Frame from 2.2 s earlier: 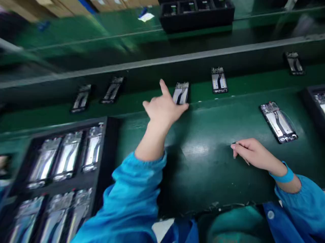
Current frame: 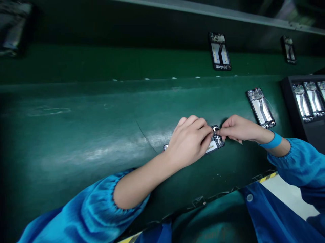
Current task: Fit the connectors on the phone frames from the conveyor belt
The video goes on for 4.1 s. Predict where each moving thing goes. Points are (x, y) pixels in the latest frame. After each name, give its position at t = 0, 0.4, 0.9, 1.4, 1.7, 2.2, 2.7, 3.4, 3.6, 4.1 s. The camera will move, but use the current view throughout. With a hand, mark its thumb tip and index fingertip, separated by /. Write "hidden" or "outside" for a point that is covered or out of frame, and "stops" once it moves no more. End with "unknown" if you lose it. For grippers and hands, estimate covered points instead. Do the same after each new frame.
left hand: (213, 133)/(210, 136) (210, 131)/(209, 135) (211, 128)/(210, 132) (214, 137)/(214, 127) (212, 158)/(219, 138) (214, 158)/(217, 134) stops
right hand: (217, 133)/(223, 140) (217, 131)/(223, 137) (217, 131)/(223, 137) (221, 123)/(223, 134) (228, 132)/(224, 134) (226, 134)/(231, 138) (218, 127)/(225, 138) stops

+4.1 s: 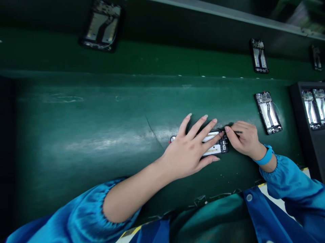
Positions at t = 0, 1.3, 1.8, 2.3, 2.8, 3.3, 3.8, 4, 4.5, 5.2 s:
open phone frame: (200, 144) (198, 141) (204, 128) (204, 126) (204, 125) (204, 126) (204, 126) (204, 126) (204, 126) (215, 49)
thin tweezers: (234, 132) (236, 125) (245, 153) (243, 108) (223, 108) (222, 108) (223, 127) (224, 132) (226, 138) (228, 131)
left hand: (219, 158)/(223, 134) (214, 153)/(220, 136) (206, 160)/(215, 148) (205, 159)/(217, 147) (201, 159)/(217, 147) (201, 158)/(217, 147) (200, 157)/(216, 147) (201, 157)/(216, 147) (202, 156)/(216, 147) (214, 75)/(220, 72)
right hand: (226, 129)/(230, 139) (229, 123)/(232, 136) (237, 150)/(234, 160) (232, 106)/(233, 120) (216, 115)/(220, 124) (216, 117)/(221, 125) (218, 136)/(226, 145) (218, 141)/(227, 150) (221, 146)/(229, 155) (219, 134)/(226, 149)

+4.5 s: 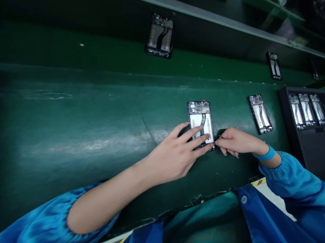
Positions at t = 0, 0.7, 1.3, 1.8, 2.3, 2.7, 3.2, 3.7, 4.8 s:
open phone frame: (201, 126) (213, 54) (230, 56) stops
open phone frame: (160, 36) (160, 36) (184, 72) (212, 133) (198, 149) (197, 148) (194, 148) stops
thin tweezers: (221, 138) (224, 131) hidden hidden hidden hidden hidden hidden hidden
left hand: (198, 156)/(212, 147) (210, 78)/(215, 75) (182, 84)/(151, 37) (203, 128)/(206, 115) (208, 131)/(204, 135) (210, 138)/(207, 140) (211, 142)/(207, 144) (210, 141)/(207, 144) (210, 141)/(211, 135)
right hand: (217, 146)/(224, 155) (215, 134)/(222, 149) (216, 132)/(219, 147) (234, 118)/(229, 126) (215, 150)/(223, 140) (216, 151)/(225, 150) (215, 142)/(219, 151) (216, 141)/(220, 150) (220, 133)/(220, 142)

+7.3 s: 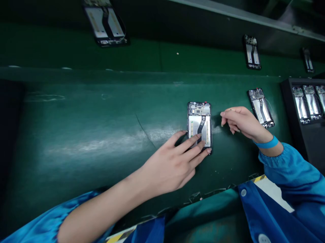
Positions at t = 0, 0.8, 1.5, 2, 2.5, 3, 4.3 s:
left hand: (199, 166)/(210, 151) (199, 159)/(213, 150) stops
right hand: (221, 114)/(222, 124) (210, 117)/(215, 124) (211, 119)/(216, 127) (215, 144)/(221, 153) (215, 142)/(221, 152) (214, 144)/(222, 154) (216, 141)/(220, 146)

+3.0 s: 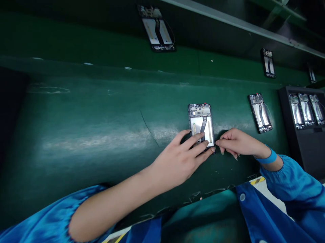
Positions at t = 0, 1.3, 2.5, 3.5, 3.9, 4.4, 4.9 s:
open phone frame: (202, 128) (202, 126) (201, 126) (238, 55) (255, 59) stops
open phone frame: (157, 29) (157, 29) (157, 29) (157, 29) (206, 41) (177, 84) (181, 96)
left hand: (202, 159)/(213, 150) (201, 159)/(213, 151) (202, 158)/(214, 150) (229, 80)/(235, 79) (196, 45)/(187, 41) (170, 88)/(164, 85) (174, 85)/(162, 63)
right hand: (215, 145)/(222, 155) (217, 142)/(220, 147) (219, 146)/(222, 151) (224, 136)/(221, 143) (219, 135)/(216, 143) (218, 118)/(212, 124) (205, 116)/(207, 118)

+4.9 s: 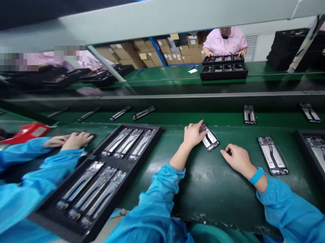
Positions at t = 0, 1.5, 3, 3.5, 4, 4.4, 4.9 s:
open phone frame: (208, 137) (205, 168) stops
left hand: (207, 131)/(204, 120) (216, 162)/(218, 147) (220, 163)/(219, 165) (220, 165)/(218, 168) (220, 165)/(219, 170) (220, 164)/(219, 169) (221, 161)/(222, 165)
right hand: (223, 151)/(226, 153) (221, 160)/(225, 167) (224, 180)/(233, 179) (226, 169)/(228, 176) (226, 169)/(230, 175) stops

